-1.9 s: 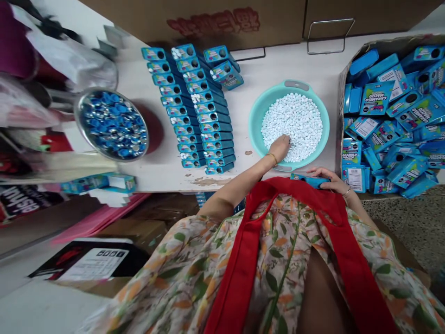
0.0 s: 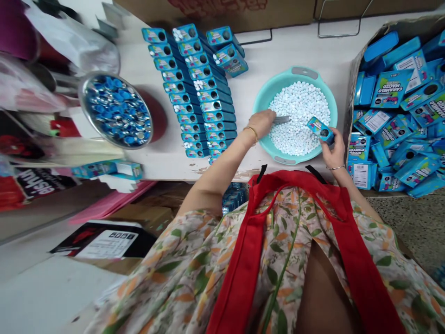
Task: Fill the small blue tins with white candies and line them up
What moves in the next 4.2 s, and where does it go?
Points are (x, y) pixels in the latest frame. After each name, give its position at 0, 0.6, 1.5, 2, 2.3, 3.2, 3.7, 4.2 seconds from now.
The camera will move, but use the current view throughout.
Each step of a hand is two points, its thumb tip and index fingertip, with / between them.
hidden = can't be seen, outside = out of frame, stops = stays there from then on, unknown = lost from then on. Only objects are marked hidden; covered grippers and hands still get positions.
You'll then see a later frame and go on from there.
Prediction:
metal scoop: (281, 120) (293, 125) (285, 115) (296, 119) (295, 133) (300, 124) (293, 129) (293, 123)
small blue tin: (321, 131) (326, 127) (315, 133) (308, 139) (307, 133) (304, 145) (306, 137) (305, 137)
left hand: (273, 124)/(277, 121) (280, 129)/(282, 121) (277, 116)/(281, 117) (285, 125)/(289, 119) (280, 133)/(286, 130) (299, 129)/(303, 125) (278, 130)/(284, 125) (279, 121)/(282, 122)
right hand: (320, 140)/(325, 128) (323, 138)/(331, 127) (319, 143)/(320, 131) (310, 148)/(313, 137) (308, 143)/(311, 131) (310, 153)/(308, 141) (306, 145)/(311, 134) (306, 144)/(309, 133)

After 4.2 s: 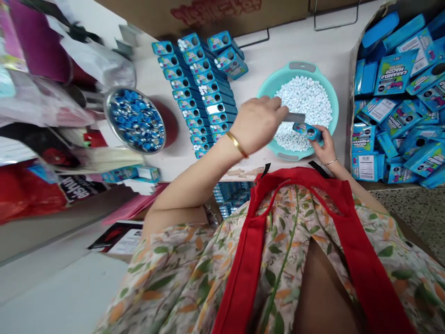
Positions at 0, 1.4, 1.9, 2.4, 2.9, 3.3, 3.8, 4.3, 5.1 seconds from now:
metal scoop: (293, 118) hidden (303, 128) (247, 72) (279, 106) (297, 110) (306, 116) (298, 120) (287, 124)
small blue tin: (307, 132) (308, 134) (308, 135) (241, 80) (234, 66) stops
small blue tin: (380, 109) (380, 109) (380, 109) (380, 109) (395, 98) (342, 129) (326, 131) (310, 121) (323, 114)
left hand: (279, 117)/(283, 118) (288, 128)/(293, 132) (294, 133)/(296, 124) (243, 85)/(241, 77) (266, 109)/(270, 102) (293, 116)/(296, 116) (301, 119)/(303, 111) (285, 121)/(288, 117) (282, 127)/(284, 126)
right hand: (309, 140)/(311, 128) (306, 140)/(306, 129) (313, 135)/(314, 122) (377, 130)/(367, 119) (383, 113)/(402, 95) (344, 143)/(355, 127) (326, 143)/(335, 130) (311, 132)/(313, 118) (323, 132)/(331, 115)

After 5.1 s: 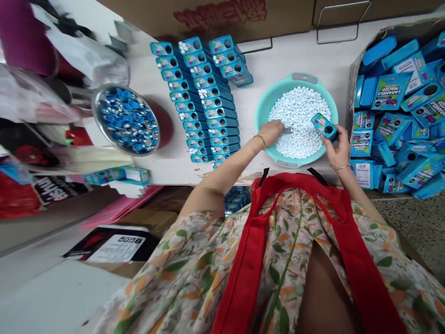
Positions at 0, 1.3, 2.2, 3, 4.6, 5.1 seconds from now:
metal scoop: (286, 130) (285, 115) (296, 132) (300, 126) (306, 131) (301, 130)
small blue tin: (324, 126) (314, 130) (310, 131) (324, 126) (329, 122) (315, 130)
left hand: (281, 133)/(283, 132) (276, 121)/(281, 119) (284, 134)/(288, 131) (294, 135)/(298, 131) (304, 136)/(307, 132) (290, 134)/(291, 130)
right hand: (322, 141)/(330, 125) (316, 142)/(317, 127) (313, 142)/(312, 128) (324, 140)/(329, 124) (327, 135)/(336, 119) (315, 141)/(317, 127)

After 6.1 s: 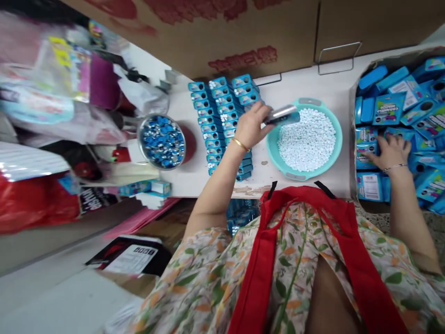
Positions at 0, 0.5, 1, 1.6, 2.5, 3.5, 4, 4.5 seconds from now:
metal scoop: (281, 112) (253, 102) (306, 145) (301, 146) (295, 136) (293, 143) (293, 147) (304, 151)
small blue tin: (285, 119) (250, 110) stops
small blue tin: hidden (387, 138) (334, 166) (318, 151) (318, 154) (312, 152) (326, 145) (331, 141)
left hand: (272, 125)/(274, 115) (257, 108)/(254, 101) (302, 151)/(305, 149) (292, 150)/(295, 146) (288, 137)/(292, 137) (298, 148)/(301, 150) (288, 148)/(289, 147) (296, 153)/(298, 149)
right hand: (358, 144)/(370, 141) (379, 147)/(397, 133) (331, 170)/(339, 159) (315, 157)/(320, 146) (316, 160)/(320, 149) (309, 157)/(312, 147) (322, 153)/(330, 142) (325, 149)/(334, 138)

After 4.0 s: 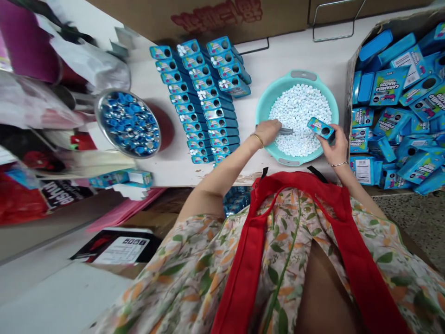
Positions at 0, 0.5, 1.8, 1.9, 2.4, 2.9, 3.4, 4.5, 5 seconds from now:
metal scoop: (285, 131) (298, 135) (292, 136) (292, 136) (298, 132) (301, 128) (299, 131) (283, 121) (267, 119)
small blue tin: (321, 129) (326, 125) (311, 130) (313, 131) (306, 130) (310, 133) (330, 120) (297, 132) (284, 146)
left hand: (280, 132)/(282, 131) (288, 137)/(291, 134) (293, 135)/(296, 135) (290, 134)/(292, 133) (287, 136)/(289, 132) (287, 128)/(289, 127) (299, 134)/(302, 129) (273, 130)/(271, 134) unknown
right hand: (316, 138)/(325, 126) (320, 134)/(329, 121) (310, 138)/(312, 126) (312, 137)/(316, 124) (309, 137)/(309, 126) (307, 137)/(310, 127) (324, 129)/(336, 116) (293, 139)/(301, 133) (280, 153)/(288, 147)

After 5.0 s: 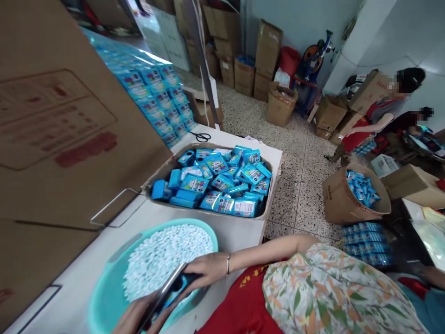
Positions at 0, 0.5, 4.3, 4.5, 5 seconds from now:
metal scoop: (104, 325) outside (177, 260) (159, 273) (155, 274)
small blue tin: (174, 292) outside hidden outside outside
small blue tin: hidden hidden (200, 220) (196, 222) (179, 253)
right hand: (181, 301)/(180, 284) (211, 279)/(206, 252) (199, 229)/(202, 217) (199, 229)/(195, 216) (191, 251)/(176, 249)

